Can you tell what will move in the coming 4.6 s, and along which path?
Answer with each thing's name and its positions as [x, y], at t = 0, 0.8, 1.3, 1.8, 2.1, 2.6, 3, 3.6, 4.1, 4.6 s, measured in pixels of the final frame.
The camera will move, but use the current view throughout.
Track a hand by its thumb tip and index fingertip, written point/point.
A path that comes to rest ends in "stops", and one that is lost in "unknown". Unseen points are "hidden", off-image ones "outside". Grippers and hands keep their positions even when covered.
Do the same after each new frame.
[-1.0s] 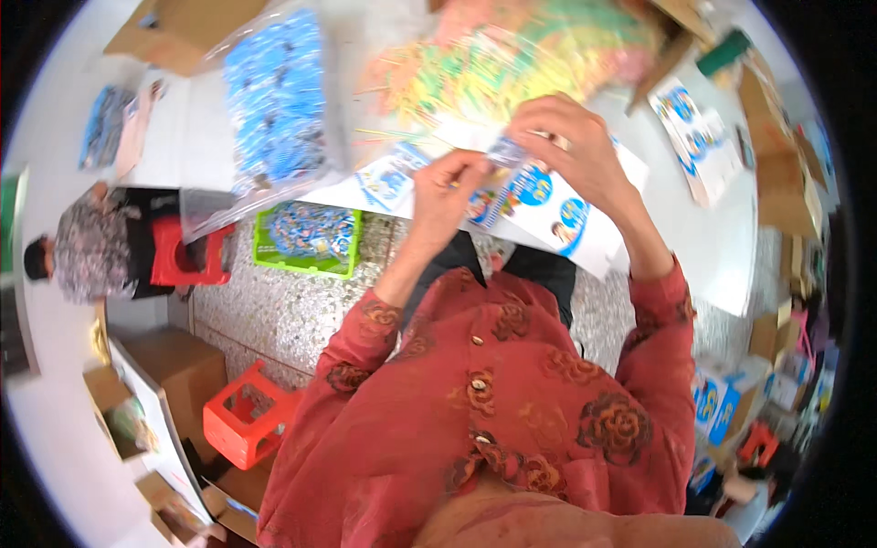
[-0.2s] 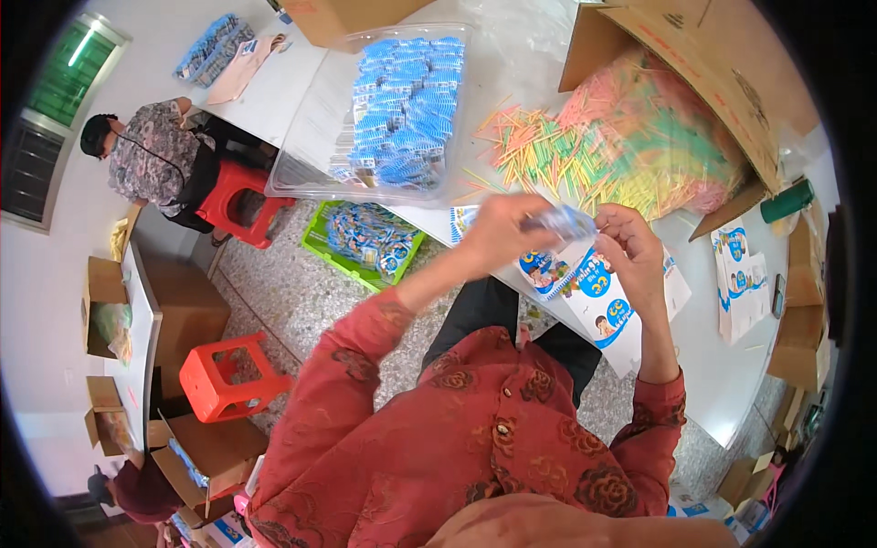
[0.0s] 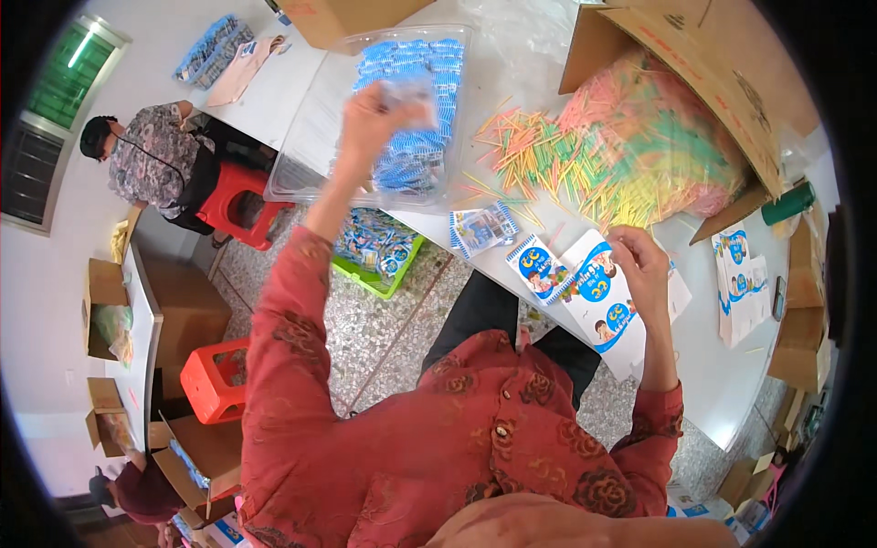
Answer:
small blue-and-white striped plastic packet: [484, 229] [484, 229] [489, 228] [486, 220] [488, 226] [490, 233] [501, 235] [518, 263] [531, 272] [536, 275]
left hand: [416, 114]/[413, 101] [341, 114]/[326, 103] [486, 245]/[493, 220] [480, 234]/[469, 205] [482, 235]/[473, 208] [482, 218]/[478, 211] [498, 233]/[493, 225] [513, 264]/[506, 261] [528, 272]/[523, 272] [530, 276]/[522, 282]
right hand: [615, 248]/[611, 236] [604, 278]/[603, 270] [543, 276]/[548, 254] [540, 284]/[545, 267] [537, 287]/[540, 270] [539, 273]/[542, 255] [526, 236]/[532, 219] [538, 260]/[542, 244] [556, 269]/[560, 246] [563, 271]/[568, 250]

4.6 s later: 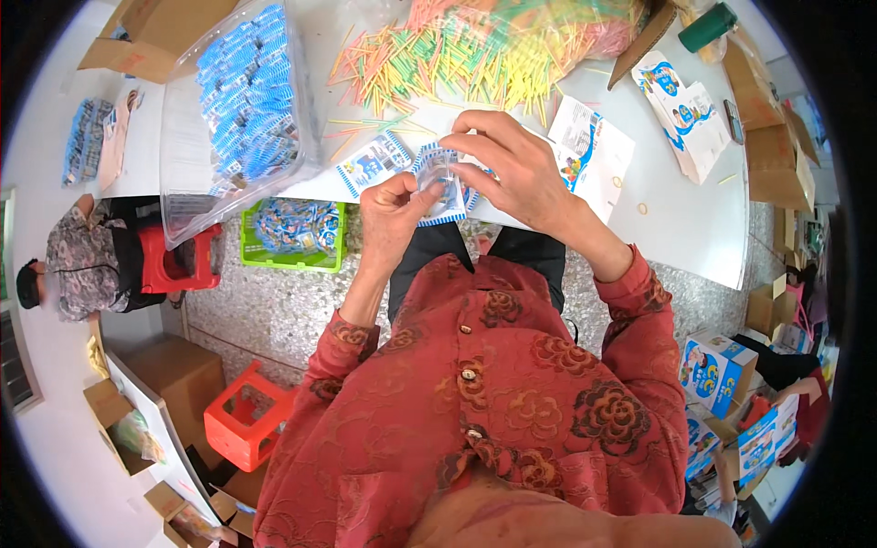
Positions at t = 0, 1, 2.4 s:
small blue-and-white striped plastic packet: [441, 185] [445, 192] [391, 181]
left hand: [435, 189]/[430, 199] [441, 198]/[431, 198] [380, 187]/[372, 188]
right hand: [461, 169]/[452, 144] [452, 174]/[448, 165] [401, 59]/[402, 53]

